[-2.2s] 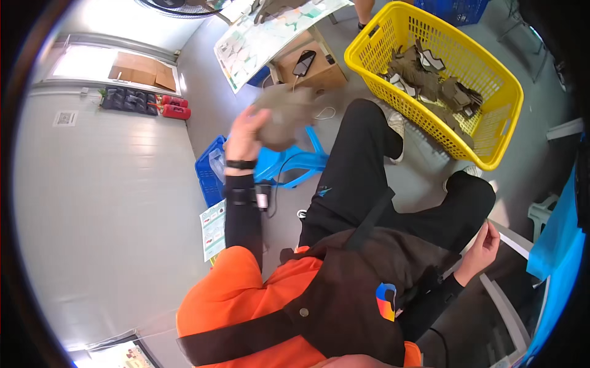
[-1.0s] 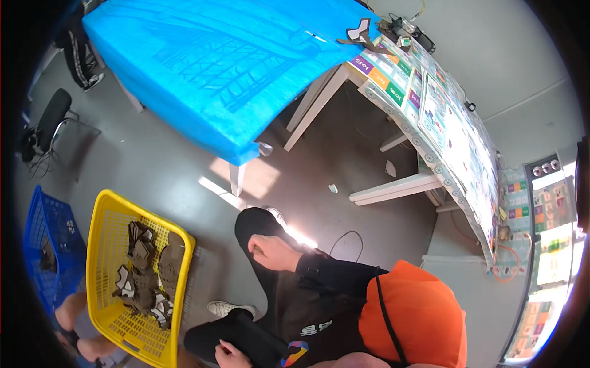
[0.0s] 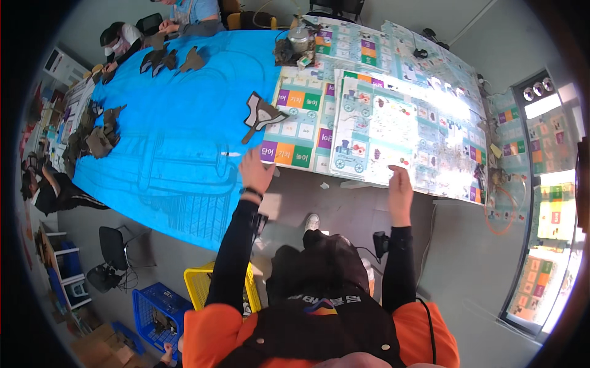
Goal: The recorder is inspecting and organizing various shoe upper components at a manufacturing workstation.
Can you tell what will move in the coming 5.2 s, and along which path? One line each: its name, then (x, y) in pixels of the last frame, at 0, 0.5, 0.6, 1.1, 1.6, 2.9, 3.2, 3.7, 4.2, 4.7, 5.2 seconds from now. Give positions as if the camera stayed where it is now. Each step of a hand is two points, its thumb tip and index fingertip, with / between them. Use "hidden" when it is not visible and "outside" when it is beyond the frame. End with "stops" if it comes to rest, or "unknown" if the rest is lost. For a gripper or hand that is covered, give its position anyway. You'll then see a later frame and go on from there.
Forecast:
olive-brown shoe upper piece: (262, 115) (273, 111) (296, 114) (408, 131) (463, 161) (438, 138) (459, 132) (450, 167) stops
left hand: (273, 164)/(259, 145) (281, 119)/(276, 117) (295, 116)/(290, 115) (391, 160)/(395, 154) (436, 189)/(439, 183) (438, 133)/(433, 130) (457, 146)/(454, 144) (449, 176)/(445, 178) stops
right hand: (395, 173)/(391, 168) (424, 187)/(418, 184) (410, 180)/(404, 175) (415, 157)/(401, 172) (448, 190)/(442, 196) (445, 188)/(445, 185) (455, 186)/(456, 182) (467, 185)/(474, 178) (472, 190)/(470, 185) (468, 191)/(465, 188) (467, 191)/(466, 188)

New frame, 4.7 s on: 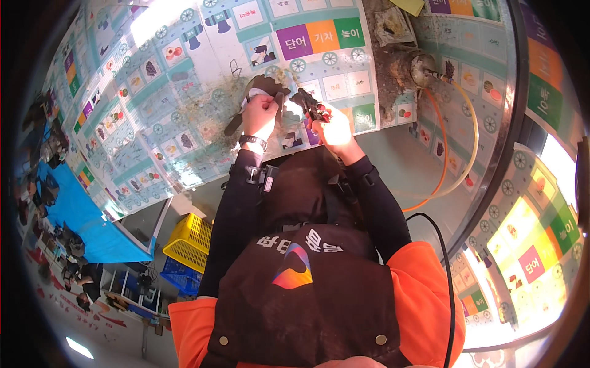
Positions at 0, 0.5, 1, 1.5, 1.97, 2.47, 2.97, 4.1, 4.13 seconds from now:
olive-brown shoe upper piece: (261, 94) (261, 94) (261, 93) (261, 93) (260, 93) (259, 93) (260, 94) (246, 85) (248, 86)
black spray gun with hoses: (313, 108) (307, 106) (307, 107) (309, 108) (312, 106) (307, 105) (304, 105) (341, 79) (343, 77)
left hand: (275, 101)/(271, 100) (274, 101)/(271, 99) (275, 101)/(271, 99) (274, 101)/(271, 99) (275, 100)/(271, 99) (276, 101)/(272, 99) (275, 100)/(272, 100) (258, 106)/(257, 102) (255, 107)/(254, 102)
right hand: (312, 122)/(310, 114) (310, 123)/(307, 116) (311, 123)/(308, 116) (313, 123)/(308, 116) (314, 122)/(312, 116) (311, 121)/(306, 114) (309, 121)/(304, 115) (340, 94)/(346, 73) (340, 92)/(347, 69)

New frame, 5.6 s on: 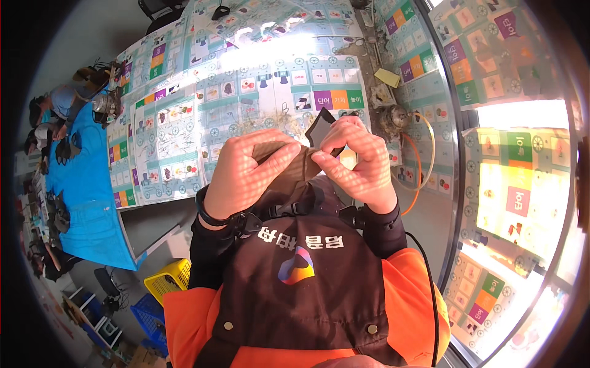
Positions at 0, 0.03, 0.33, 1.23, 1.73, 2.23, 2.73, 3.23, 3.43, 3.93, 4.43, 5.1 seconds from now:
olive-brown shoe upper piece: (297, 161) (296, 162) (289, 164) (271, 155) (280, 130) (281, 134) (284, 134) (284, 139) (285, 136) (281, 148) (284, 153) (289, 134)
left hand: (293, 148)/(294, 149) (292, 148)/(293, 150) (287, 150)/(287, 147) (287, 164)/(265, 118) (295, 162)/(261, 115) (292, 175)/(260, 120) (288, 158)/(269, 127) (286, 173)/(271, 136) (292, 174)/(275, 134) (278, 185)/(273, 150) (281, 192)/(271, 169) (226, 138)/(253, 118)
right hand: (317, 157)/(327, 154) (315, 158)/(326, 155) (311, 158)/(322, 155) (296, 154)/(305, 150) (316, 129)/(328, 126) (304, 140)/(315, 142) (299, 161)/(297, 140) (302, 147)/(307, 141) (302, 148)/(307, 142) (299, 151)/(318, 151) (314, 155)/(328, 163) (332, 132)/(333, 135)

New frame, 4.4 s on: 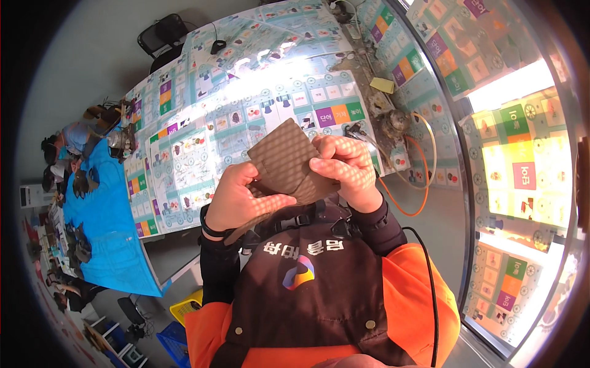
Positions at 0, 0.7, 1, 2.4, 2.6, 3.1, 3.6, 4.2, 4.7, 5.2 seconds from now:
olive-brown shoe upper piece: (288, 166) (292, 149) (281, 157) (248, 194) (255, 202) (256, 200) (221, 189) (227, 265) (249, 293) (253, 305)
left hand: (290, 201)/(279, 183) (237, 160)/(258, 140) (261, 203)/(260, 176) (218, 208)/(217, 189) (213, 203)/(221, 187) (210, 206)/(220, 192) (210, 208)/(210, 196) (232, 286)/(222, 281) (245, 296)/(244, 294) (255, 312)/(255, 310)
right hand: (312, 163)/(327, 169) (327, 141)/(328, 144) (324, 151)/(316, 143) (276, 202)/(270, 206) (292, 176)/(284, 183) (284, 176)/(279, 173) (315, 167)/(314, 166) (312, 168)/(309, 158) (224, 177)/(223, 173) (175, 241)/(174, 239)

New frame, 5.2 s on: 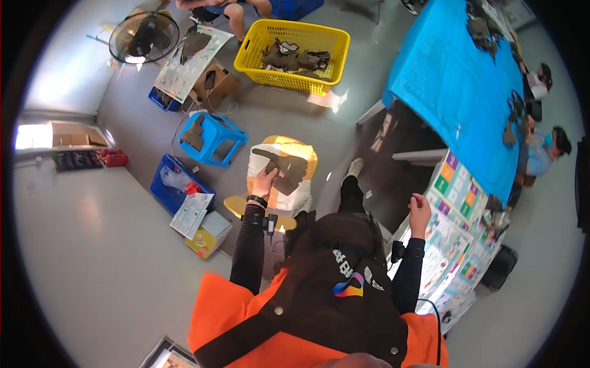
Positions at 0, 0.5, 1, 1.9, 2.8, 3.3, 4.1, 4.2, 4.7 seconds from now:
olive-brown shoe upper piece: (284, 169) (280, 194) (242, 190) (190, 154) (192, 142) (193, 135) stops
left hand: (276, 167)/(277, 166) (268, 196)/(264, 195) (229, 180)/(227, 179) (182, 143)/(180, 140) (276, 76)/(277, 73) (233, 117)/(232, 118) (200, 205)/(205, 214) (187, 180)/(190, 188) (311, 51)/(311, 51)
right hand: (412, 198)/(413, 194) (396, 112)/(395, 110) (380, 101)/(378, 100) (344, 92)/(344, 91) (340, 105)/(341, 104) (345, 106)/(346, 103) (348, 105)/(349, 104) (350, 104)/(351, 102) (343, 101)/(345, 100)

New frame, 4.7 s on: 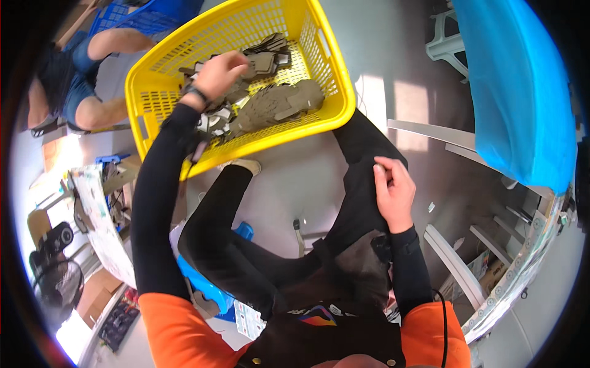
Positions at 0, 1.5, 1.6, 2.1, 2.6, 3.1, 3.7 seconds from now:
olive-brown shoe upper piece: (293, 99) (312, 83) (317, 85) (339, 243) (342, 251) stops
small tan rubber eraser: hidden (377, 168) (380, 161) (371, 186) (362, 209) (351, 197) (348, 193)
left hand: (243, 72)/(243, 68) (301, 89)/(298, 90) (291, 79)/(298, 77) (318, 233)/(330, 227) (336, 203)/(330, 203) (340, 199)/(337, 206) (340, 198)/(339, 201)
right hand: (379, 167)/(380, 160) (373, 170)/(377, 158) (374, 167)/(378, 156) (376, 207)/(371, 201) (360, 213)/(360, 204) (356, 197)/(356, 192) (352, 196)/(352, 191)

